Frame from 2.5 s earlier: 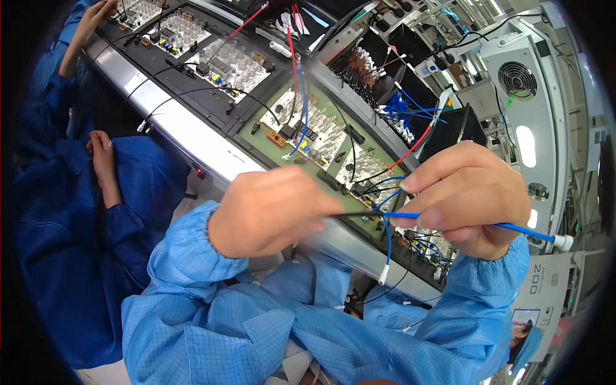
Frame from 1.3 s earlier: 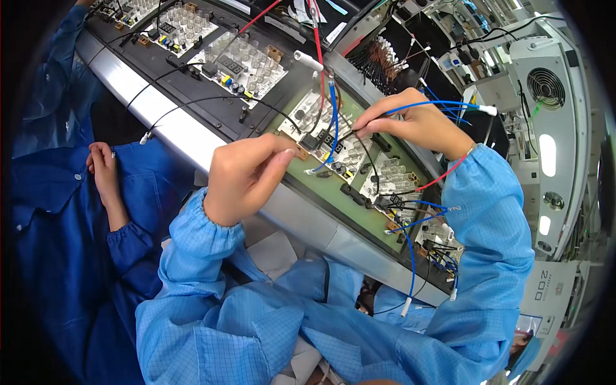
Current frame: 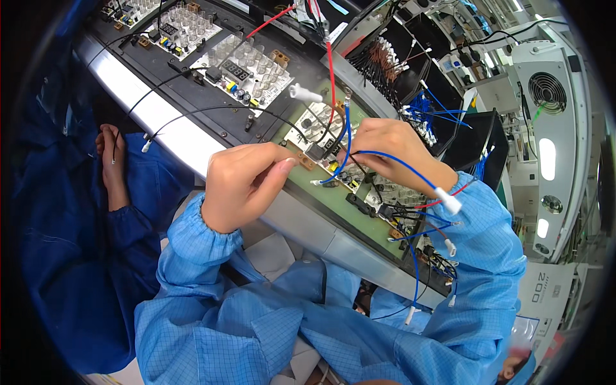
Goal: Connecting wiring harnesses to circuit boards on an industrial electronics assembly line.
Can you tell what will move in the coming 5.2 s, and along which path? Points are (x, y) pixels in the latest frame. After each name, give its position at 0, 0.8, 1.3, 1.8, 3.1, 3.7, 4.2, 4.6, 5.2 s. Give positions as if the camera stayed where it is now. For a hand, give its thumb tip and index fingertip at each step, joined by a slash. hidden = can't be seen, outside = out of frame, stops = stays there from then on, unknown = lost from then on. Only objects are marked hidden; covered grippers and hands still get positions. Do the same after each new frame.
blue wire with white connector: (395, 159) (367, 149) stops
black wire with white connector: (364, 171) (365, 158) (390, 162) (395, 170) (345, 252) stops
left hand: (285, 160)/(289, 161) (278, 142)/(280, 142) (268, 131)/(271, 131) (263, 93)/(273, 61) (191, 22)/(246, 10) (142, 117)/(105, 59) (243, 157)/(207, 90) (247, 149)/(254, 103) (217, 186)/(225, 185)
right hand: (352, 160)/(346, 155) (364, 154)/(359, 162) (387, 156)/(378, 156) (396, 160)/(387, 162) (424, 295)/(420, 293) (378, 267)/(376, 268) (387, 271)/(383, 270) (414, 280)/(408, 290) (392, 242)/(448, 234)

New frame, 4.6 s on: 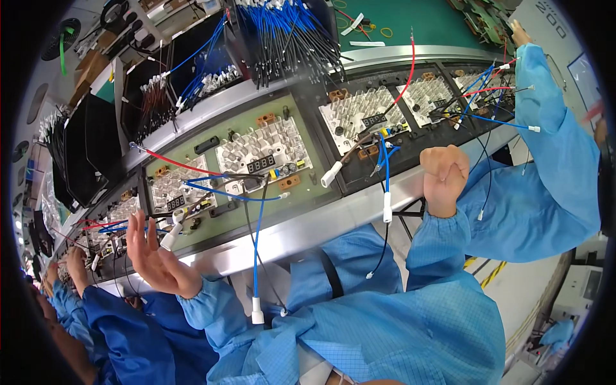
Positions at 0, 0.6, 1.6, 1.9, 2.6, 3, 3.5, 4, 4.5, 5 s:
red wire with metal terminal: (409, 79) (409, 79) (409, 79) (409, 79) (409, 79) (378, 69) (336, 96) (360, 139) (385, 180) (356, 192)
brown wire with white connector: (348, 154) (348, 154) (338, 132) (379, 133) (426, 154) (427, 161) (423, 171) (422, 177) (412, 181) (401, 184)
blue wire with white connector: (387, 175) (387, 175) (378, 158) (410, 134) (439, 153) (438, 157) (433, 167) (429, 173) (425, 177) (425, 170)
left hand: (160, 250)/(130, 233) (183, 277)/(186, 270) (357, 262)/(377, 254) (372, 229)/(378, 229) (367, 106)/(365, 68) (373, 88)/(378, 85) (326, 117)/(338, 108) (346, 140)/(355, 133) (365, 152)/(369, 145) (368, 155)/(377, 138)
right hand: (437, 159)/(442, 176) (369, 151)/(410, 79) (357, 129)/(363, 120) (371, 116)/(382, 122) (389, 129)/(381, 134) (390, 133)/(380, 130) (389, 142)/(377, 134) (386, 146)/(376, 124) (385, 152)/(377, 122) (411, 146)/(388, 118)

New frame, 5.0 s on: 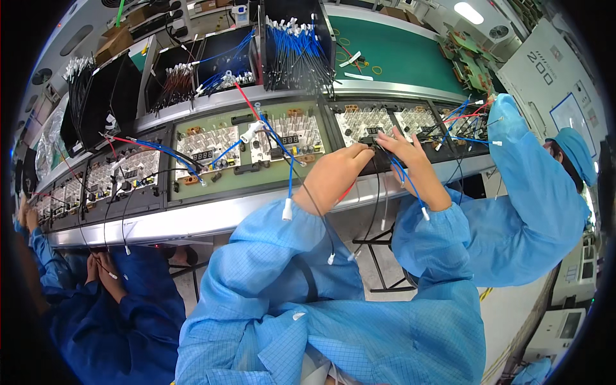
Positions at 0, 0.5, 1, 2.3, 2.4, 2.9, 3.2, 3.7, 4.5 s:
red wire with metal terminal: (348, 188) (325, 159) stops
brown wire with white connector: (386, 197) (386, 197) (386, 197) (375, 211) (375, 212) (397, 205) (429, 231) (459, 170) (416, 123)
left hand: (359, 167)/(369, 153) (340, 170)/(352, 148) (327, 199)/(339, 183) (313, 225)/(329, 207) stops
right hand: (396, 168)/(380, 140) (409, 149)/(381, 129) (423, 150)/(403, 129) (377, 217)/(379, 206) (375, 216)/(377, 205) (382, 189)/(387, 181) (421, 232)/(420, 223) (445, 158)/(442, 157) (393, 133)/(391, 136)

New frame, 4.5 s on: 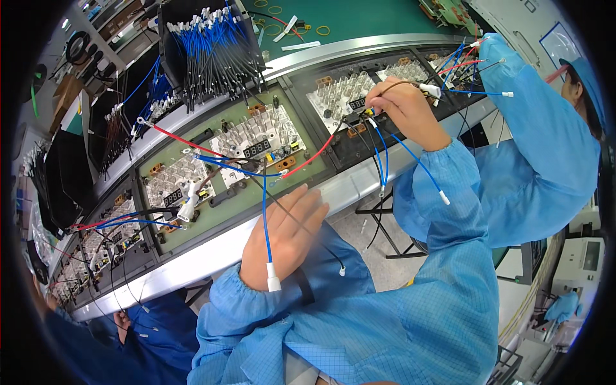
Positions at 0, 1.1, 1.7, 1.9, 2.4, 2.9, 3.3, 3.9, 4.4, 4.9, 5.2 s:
brown wire with white connector: (399, 83) (373, 94) (412, 130) (413, 134) (419, 106) (409, 118) (404, 116) (431, 100) (449, 96) stops
right hand: (376, 100)/(374, 104) (365, 103)/(368, 105) (391, 105)/(366, 111) (389, 104)/(366, 112) (395, 91)/(376, 97) (369, 114)/(364, 104) (362, 117)/(357, 105) (392, 98)/(389, 94) outside (398, 87)/(349, 54) (401, 167)/(371, 123)

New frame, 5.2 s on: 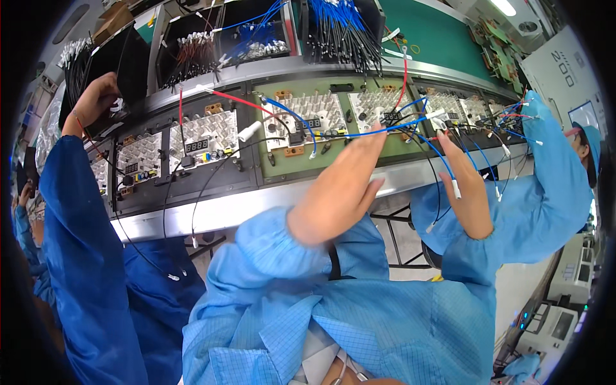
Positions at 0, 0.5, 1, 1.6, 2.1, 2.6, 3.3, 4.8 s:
red wire with ring terminal: (403, 87) (417, 86) (396, 97) (389, 154) (397, 181) (403, 168) (402, 172) hidden
blue wire with white connector: (443, 159) (440, 157) (438, 158) (446, 180) (439, 188) (422, 190) (424, 196) (426, 234)
brown wire with white connector: hidden (430, 114) (423, 121) (435, 150) (429, 174) (414, 185) (416, 185) (422, 178)
left hand: (377, 180)/(382, 128) (391, 130)/(402, 95) (389, 118)/(393, 107) (383, 137)/(386, 132) (382, 154)/(385, 141) (379, 155)/(377, 148) (378, 158)/(379, 150) (373, 174)/(389, 152)
right hand: (449, 174)/(443, 133) (392, 138)/(427, 89) (396, 121)/(402, 91) (418, 127)/(409, 122) (408, 150)/(403, 142) (400, 155)/(398, 141) (398, 158)/(393, 139) (426, 128)/(404, 109)

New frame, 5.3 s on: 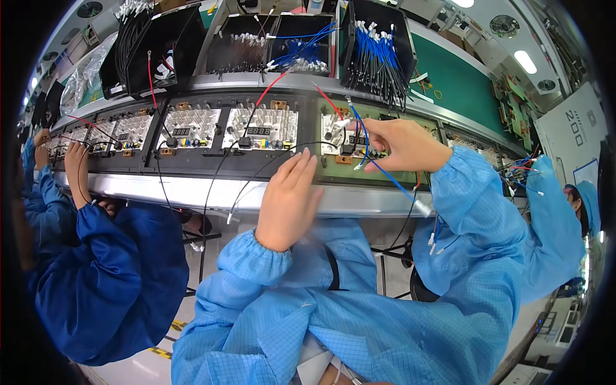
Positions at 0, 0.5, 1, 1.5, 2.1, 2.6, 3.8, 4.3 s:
blue wire with white connector: (388, 176) (383, 138) (402, 175) (400, 173) (402, 178) (403, 171) (400, 185) (361, 194)
red wire with metal terminal: (330, 102) (330, 102) (339, 106) (318, 147) (337, 183) (340, 167) (331, 180) (309, 188)
black wire with white connector: (265, 166) (297, 146) (313, 198) (320, 206) (344, 226) (342, 228) (337, 226) (304, 224)
brown wire with white connector: (346, 123) (372, 148) (389, 179) (385, 183) (383, 188) (383, 181) (383, 201) (336, 204)
left hand: (315, 191)/(314, 159) (329, 176)/(325, 132) (336, 148)/(347, 116) (338, 152)/(345, 141) (337, 173)/(340, 166) (334, 172)/(339, 165) (330, 176)/(334, 170) (309, 173)/(312, 167)
right hand: (369, 171)/(362, 132) (367, 150)/(369, 138) (372, 160)/(371, 152) (373, 166)/(365, 157) (371, 174)/(364, 167) (371, 181)/(366, 171) (370, 186)/(364, 175) (338, 178)/(335, 168)

